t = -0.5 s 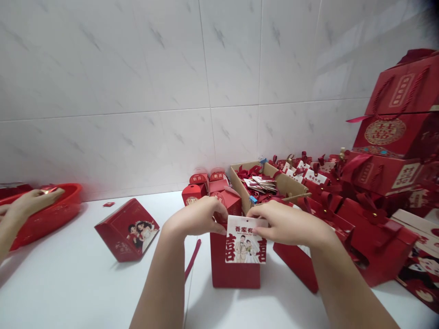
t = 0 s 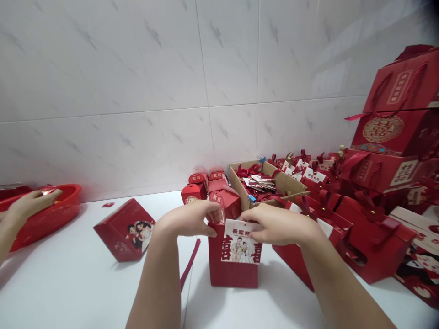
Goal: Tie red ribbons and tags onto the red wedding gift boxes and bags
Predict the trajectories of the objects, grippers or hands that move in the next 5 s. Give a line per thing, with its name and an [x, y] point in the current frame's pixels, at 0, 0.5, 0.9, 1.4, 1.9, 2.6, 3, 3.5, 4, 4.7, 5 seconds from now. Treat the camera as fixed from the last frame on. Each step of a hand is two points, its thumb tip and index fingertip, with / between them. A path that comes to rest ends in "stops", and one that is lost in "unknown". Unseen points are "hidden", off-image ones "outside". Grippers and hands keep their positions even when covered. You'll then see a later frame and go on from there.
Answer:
white wedding tag card: [242, 242] [232, 242] [232, 243] [232, 243] [232, 243] [232, 245] stops
red ribbon strap with flower end: hidden hidden hidden hidden hidden hidden hidden hidden hidden [259, 177] [246, 173]
left hand: [215, 233]/[217, 225] [213, 230]/[219, 223] [207, 227]/[221, 221] [204, 227]/[220, 222] [205, 227]/[220, 222] [214, 227]/[221, 223] [228, 233]/[219, 239] [222, 232]/[213, 233] [221, 231]/[214, 235] [223, 231]/[220, 237] [227, 231]/[222, 237]
right hand: [256, 235]/[252, 236] [244, 238]/[244, 238] [234, 234]/[237, 236] [234, 240]/[235, 239] [234, 240]/[233, 239] [234, 240]/[235, 237] [254, 181]/[251, 183] unknown

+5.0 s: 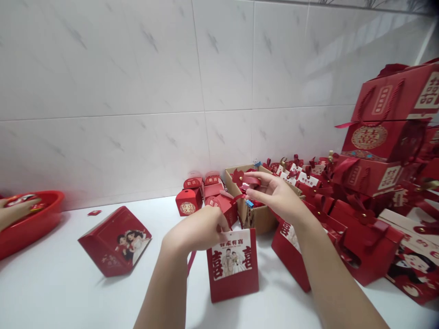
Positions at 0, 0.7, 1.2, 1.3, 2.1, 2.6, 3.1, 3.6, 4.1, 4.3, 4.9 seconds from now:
plain red gift box: [233, 266] [233, 267] [234, 269] [234, 267] [243, 263] [243, 267] [252, 274] [251, 273] [252, 264] stops
white wedding tag card: [231, 255] [232, 256] [233, 258] [232, 256] [242, 252] [242, 261] [251, 267] [251, 267] [254, 254] [253, 254] [251, 255]
red ribbon strap with flower end: [246, 179] [267, 209] [248, 213] [244, 210] [238, 205] [246, 231] [255, 240] [254, 237] [255, 222] [255, 223] [254, 239]
left hand: [227, 238]/[222, 246] [226, 239]/[223, 246] [226, 241]/[224, 245] [226, 241]/[221, 245] [232, 237]/[227, 241] [238, 225]/[231, 229] [254, 233]/[253, 241] [256, 227]/[251, 236] [250, 235]/[244, 233] [245, 235]/[240, 239] [250, 237]/[241, 241]
right hand: [247, 191]/[244, 175] [239, 209]/[241, 201] [241, 229]/[249, 213] [239, 218]/[249, 211] [237, 209]/[245, 210] [246, 231]/[248, 234] [252, 239]/[254, 245] [253, 236]/[257, 243] [255, 222]/[259, 227] [252, 227]/[258, 231] [253, 243]/[261, 244]

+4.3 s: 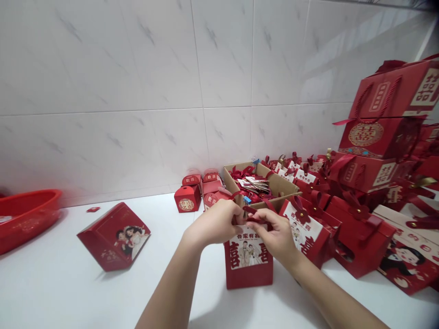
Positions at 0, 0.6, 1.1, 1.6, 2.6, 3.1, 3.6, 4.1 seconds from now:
white wedding tag card: [249, 248] [247, 249] [246, 254] [248, 257] [250, 253] [251, 251] [251, 253] [252, 255]
red ribbon strap with flower end: [252, 218] [251, 233] [247, 237] [250, 236] [258, 233] [260, 232] stops
left hand: [242, 230]/[237, 233] [246, 231]/[237, 235] [244, 236]/[232, 237] [236, 238]/[234, 240] [246, 230]/[243, 237] [257, 228]/[246, 237] [247, 230]/[246, 236] [251, 235]/[246, 236]
right hand: [248, 221]/[255, 226] [250, 237]/[258, 238] [249, 237]/[255, 240] [249, 237]/[258, 234] [248, 232]/[262, 239] [250, 228]/[262, 237] [254, 231]/[260, 235] [260, 237]/[258, 233]

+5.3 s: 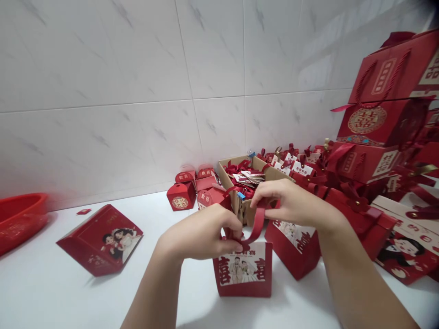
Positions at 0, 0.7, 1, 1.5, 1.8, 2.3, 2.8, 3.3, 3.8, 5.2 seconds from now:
plain red gift box: [243, 271] [243, 273] [241, 256] [240, 255] [239, 256] [236, 265] [236, 262] [236, 260] [236, 260] [257, 279]
white wedding tag card: [242, 266] [242, 266] [241, 252] [239, 251] [238, 251] [235, 253] [234, 251] [234, 251] [235, 253] [263, 288]
red ribbon strap with flower end: [256, 228] [250, 233] [248, 226] [248, 223] [247, 223] [244, 226] [242, 225] [238, 219] [241, 219] [278, 271]
left hand: [236, 246]/[237, 251] [234, 240]/[240, 250] [233, 229]/[234, 243] [232, 225]/[234, 239] [233, 223]/[233, 236] [230, 225]/[224, 234] [231, 229]/[224, 232] [229, 227]/[219, 236] [233, 233]/[223, 235] [260, 286]/[261, 292]
right hand: [262, 211]/[252, 212] [258, 227]/[243, 235] [251, 223]/[244, 226] [242, 224]/[244, 219] [242, 222]/[244, 219] [241, 223]/[239, 222] [233, 227]/[237, 220] [241, 241]/[235, 222] [242, 235]/[234, 227] [274, 267]/[263, 274]

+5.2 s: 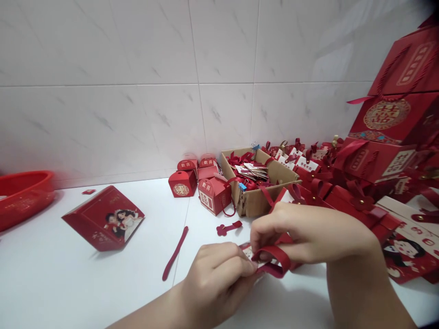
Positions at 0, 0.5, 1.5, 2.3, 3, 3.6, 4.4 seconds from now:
white wedding tag card: [258, 274] [258, 275] [259, 271] [257, 271] [257, 269] [256, 267] [248, 265]
red ribbon strap with flower end: [274, 260] [276, 262] [276, 258] [272, 251] [273, 246] [272, 248] [264, 245]
left hand: [255, 272]/[256, 277] [250, 269]/[251, 285] [250, 269]/[250, 283] [250, 264]/[247, 272] [251, 265]/[247, 272] [250, 258]/[248, 261] [239, 245]/[248, 237]
right hand: [271, 256]/[259, 261] [273, 257]/[259, 269] [269, 258]/[261, 263] [270, 243]/[252, 256] [271, 244]/[250, 254] [270, 254]/[249, 261] [266, 252]/[239, 239]

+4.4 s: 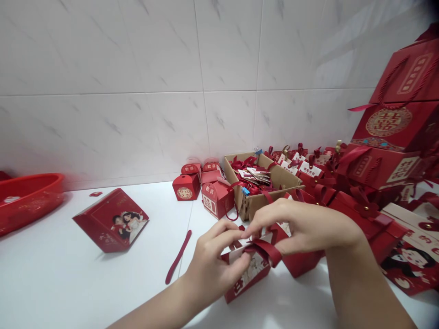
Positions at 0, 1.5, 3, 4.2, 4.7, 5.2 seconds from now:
plain red gift box: [248, 272] [250, 272] [248, 266] [269, 246] stops
white wedding tag card: [251, 269] [250, 268] [249, 257] [267, 231] stops
red ribbon strap with flower end: [267, 249] [262, 250] [244, 222] [265, 206] [271, 202] [273, 210]
left hand: [242, 249]/[252, 241] [242, 247]/[249, 242] [248, 235]/[242, 232] [245, 249]/[242, 221] [171, 190]/[162, 185] unknown
right hand: [269, 257]/[243, 243] [266, 261]/[246, 246] [238, 231]/[253, 232] [273, 221]/[261, 210] [275, 216]/[261, 193] [265, 184]/[266, 180]

